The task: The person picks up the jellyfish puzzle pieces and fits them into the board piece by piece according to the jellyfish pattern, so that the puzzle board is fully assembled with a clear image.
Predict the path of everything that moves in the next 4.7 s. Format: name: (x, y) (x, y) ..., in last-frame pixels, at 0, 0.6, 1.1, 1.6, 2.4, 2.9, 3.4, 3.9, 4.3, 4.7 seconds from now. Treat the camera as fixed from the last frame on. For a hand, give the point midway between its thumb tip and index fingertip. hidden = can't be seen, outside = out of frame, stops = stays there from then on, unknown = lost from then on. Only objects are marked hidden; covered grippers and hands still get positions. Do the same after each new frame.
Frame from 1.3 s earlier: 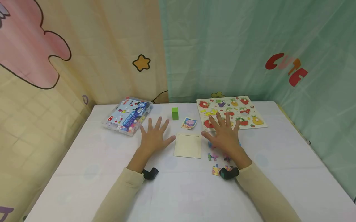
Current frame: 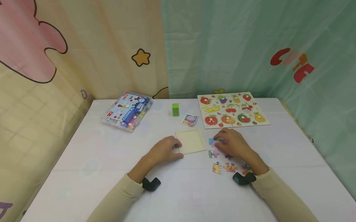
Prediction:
light blue corner puzzle piece: (212, 142) (212, 142) (213, 141) (191, 132) (183, 134) stops
right hand: (214, 143) (214, 143) (215, 141) (192, 133) (184, 135) (184, 135) (183, 135) (182, 135) (183, 134) (196, 134)

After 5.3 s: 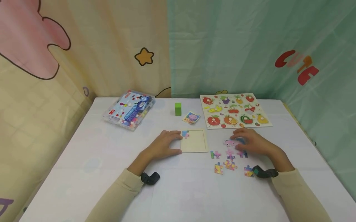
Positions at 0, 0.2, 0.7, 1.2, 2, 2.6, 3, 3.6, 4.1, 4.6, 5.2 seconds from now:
pink jellyfish head puzzle piece: (230, 143) (230, 143) (230, 143) (230, 143) (198, 131) (192, 133) stops
right hand: (233, 144) (232, 145) (231, 144) (231, 144) (200, 133) (194, 135) (193, 134) (193, 135) (203, 131) (239, 140) (241, 143)

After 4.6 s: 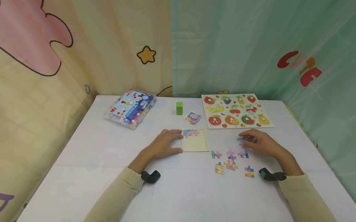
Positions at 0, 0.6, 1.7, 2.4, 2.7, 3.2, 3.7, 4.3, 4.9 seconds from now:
blue corner puzzle piece with pink patch: (242, 141) (242, 142) (242, 141) (207, 131) (202, 133) stops
right hand: (240, 141) (242, 143) (243, 141) (208, 131) (202, 134) stops

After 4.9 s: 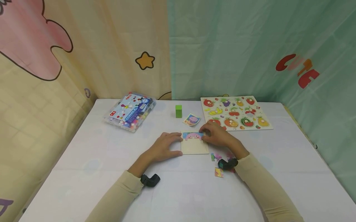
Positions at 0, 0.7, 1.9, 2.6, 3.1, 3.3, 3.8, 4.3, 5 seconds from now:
green and pink puzzle piece: (216, 157) (216, 157) (216, 156) (214, 152) (190, 138) (188, 138) stops
right hand: (200, 136) (212, 152) (216, 159) (215, 154) (192, 140) (188, 139) (188, 142) stops

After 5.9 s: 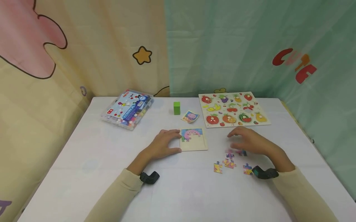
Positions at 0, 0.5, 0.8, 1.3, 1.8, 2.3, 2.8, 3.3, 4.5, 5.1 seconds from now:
pink and purple puzzle piece: (230, 154) (230, 154) (230, 153) (230, 153) (214, 141) (192, 137) stops
right hand: (228, 143) (230, 156) (230, 156) (230, 156) (215, 142) (192, 138) (193, 140) (192, 140) (221, 141) (243, 154)

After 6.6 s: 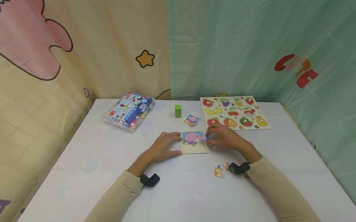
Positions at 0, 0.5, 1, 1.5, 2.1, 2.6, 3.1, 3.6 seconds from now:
yellow corner puzzle piece: (219, 173) (219, 173) (219, 173) (219, 173) (219, 173) (219, 173) (217, 171) (211, 162)
right hand: (207, 142) (201, 143) (200, 143) (200, 143) (206, 146) (218, 173) (219, 173) (212, 163)

